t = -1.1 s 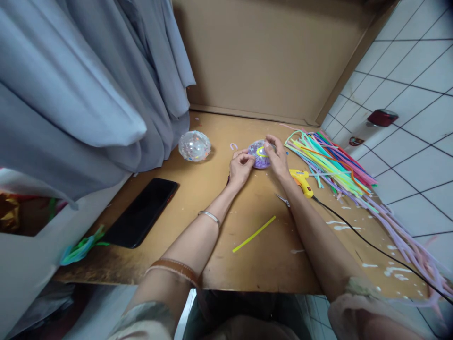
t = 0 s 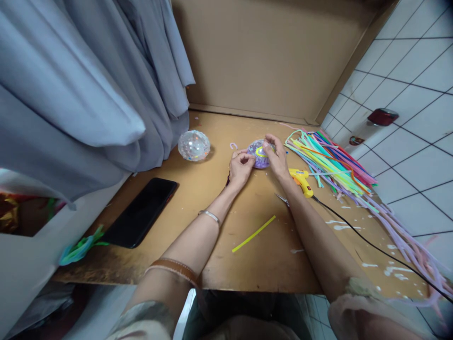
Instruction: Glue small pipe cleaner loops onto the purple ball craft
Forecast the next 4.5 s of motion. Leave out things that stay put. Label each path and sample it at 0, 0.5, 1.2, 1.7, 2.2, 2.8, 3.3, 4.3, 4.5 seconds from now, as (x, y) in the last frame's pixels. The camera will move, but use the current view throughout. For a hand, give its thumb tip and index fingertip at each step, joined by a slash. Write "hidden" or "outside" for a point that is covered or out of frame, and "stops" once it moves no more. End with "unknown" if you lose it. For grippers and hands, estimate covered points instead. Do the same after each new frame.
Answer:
purple ball craft with yellow loop: (259, 155) (259, 155) (259, 154) (260, 155) (261, 154) (262, 157) (259, 160) (254, 156) (249, 154)
right hand: (264, 143)/(264, 137) (263, 143)/(263, 137) (264, 143)/(264, 137) (277, 136)/(269, 135) (280, 135)/(271, 138) (282, 129)/(268, 131) (285, 124)/(269, 125) (274, 137)/(277, 132) (265, 150)/(271, 141)

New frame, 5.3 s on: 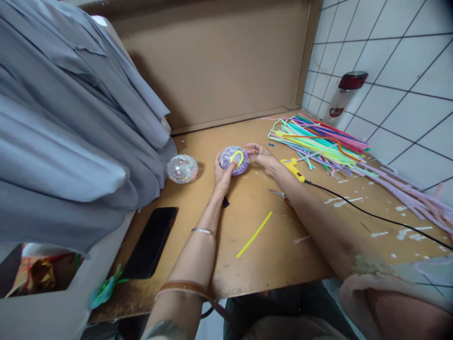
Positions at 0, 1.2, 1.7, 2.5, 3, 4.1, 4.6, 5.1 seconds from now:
left hand: (236, 161)/(223, 151) (236, 160)/(222, 152) (235, 160)/(222, 152) (235, 160)/(222, 152) (235, 160)/(221, 152) (227, 156)/(212, 152) stops
right hand: (247, 161)/(246, 147) (245, 166)/(244, 148) (244, 166)/(244, 148) (244, 166)/(244, 148) (241, 170)/(242, 150) (237, 163)/(238, 163) stops

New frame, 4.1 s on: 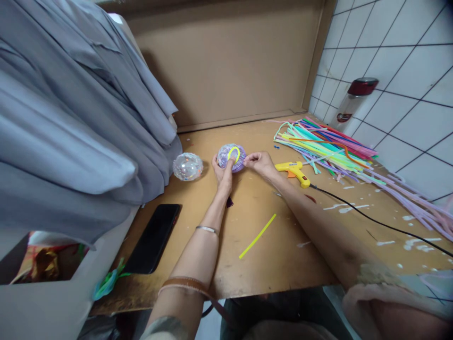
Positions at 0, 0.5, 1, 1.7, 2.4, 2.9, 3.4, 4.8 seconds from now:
purple ball craft with yellow loop: (231, 158) (232, 158) (232, 158) (232, 158) (232, 158) (235, 156) (235, 157) (253, 173)
left hand: (233, 156)/(218, 152) (235, 157)/(220, 153) (234, 157)/(220, 153) (234, 157)/(219, 154) (233, 156)/(218, 153) (233, 156)/(223, 150) (236, 157)/(225, 150) (260, 185)/(243, 156)
right hand: (243, 163)/(243, 163) (244, 163)/(243, 164) (244, 162)/(244, 162) (245, 160)/(245, 160) (247, 154)/(249, 153) (241, 156)/(247, 151) (241, 157)/(247, 150) (266, 161)/(261, 161)

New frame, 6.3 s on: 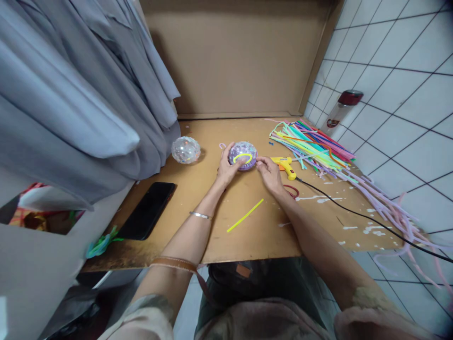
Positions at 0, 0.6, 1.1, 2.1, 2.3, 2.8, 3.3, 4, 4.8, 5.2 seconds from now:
right hand: (258, 162)/(253, 160) (248, 172)/(251, 169) (251, 171)/(250, 170) stops

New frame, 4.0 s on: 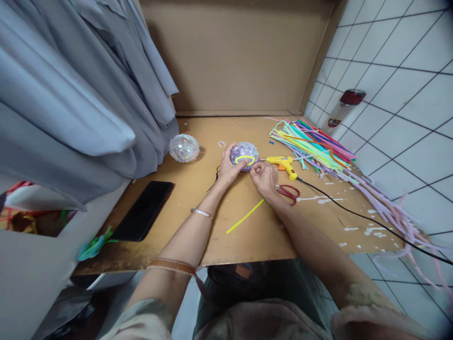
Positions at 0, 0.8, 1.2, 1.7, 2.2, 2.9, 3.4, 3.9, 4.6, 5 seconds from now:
right hand: (255, 169)/(252, 172) (254, 170)/(252, 172) (254, 170)/(252, 170) (276, 162)/(272, 157) (252, 169)/(251, 169) (254, 169)/(253, 171) (255, 168)/(253, 171) (250, 169)/(252, 169) stops

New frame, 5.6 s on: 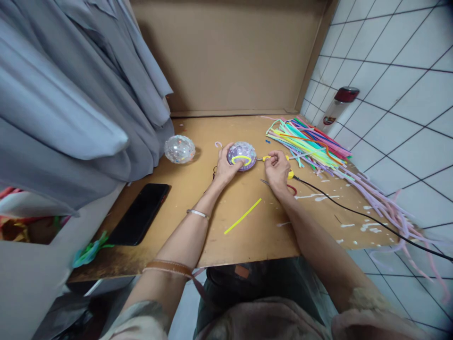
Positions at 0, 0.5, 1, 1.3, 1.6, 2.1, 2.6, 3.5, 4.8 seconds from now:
right hand: (267, 160)/(267, 155) (258, 165)/(257, 153) (277, 168)/(285, 163) (285, 164)/(287, 157) (288, 165)/(288, 159) (283, 162)/(286, 156) (274, 154)/(273, 165) (270, 157)/(269, 165) (262, 155)/(260, 157)

